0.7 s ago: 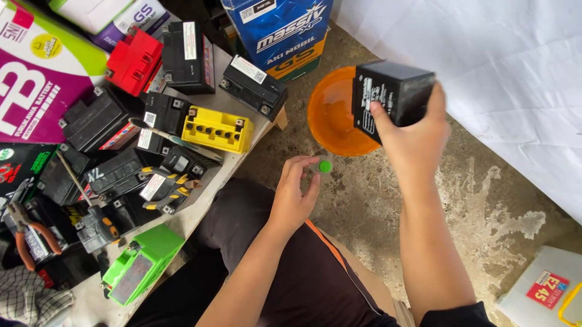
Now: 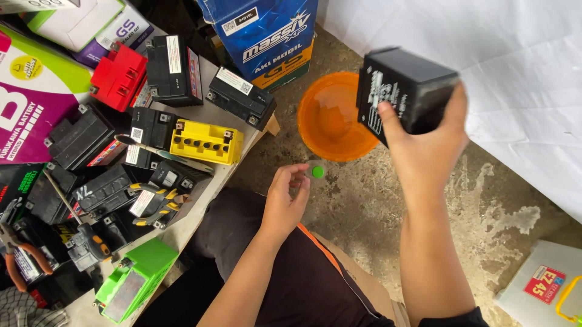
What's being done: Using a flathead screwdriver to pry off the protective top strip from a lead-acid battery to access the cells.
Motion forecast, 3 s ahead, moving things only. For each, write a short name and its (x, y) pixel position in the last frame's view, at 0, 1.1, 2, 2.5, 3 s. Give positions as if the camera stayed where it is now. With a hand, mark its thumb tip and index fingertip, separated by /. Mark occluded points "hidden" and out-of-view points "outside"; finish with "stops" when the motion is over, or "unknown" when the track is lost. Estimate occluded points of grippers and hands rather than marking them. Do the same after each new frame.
black Yuasa lead-acid battery: (405, 95) (325, 187) outside outside outside
left hand: (306, 182)/(308, 169) (315, 219)/(309, 183) outside outside outside
right hand: (377, 108)/(441, 78) (339, 187)/(353, 173) outside/(126, 306) outside/(82, 301) (108, 326)/(87, 297)

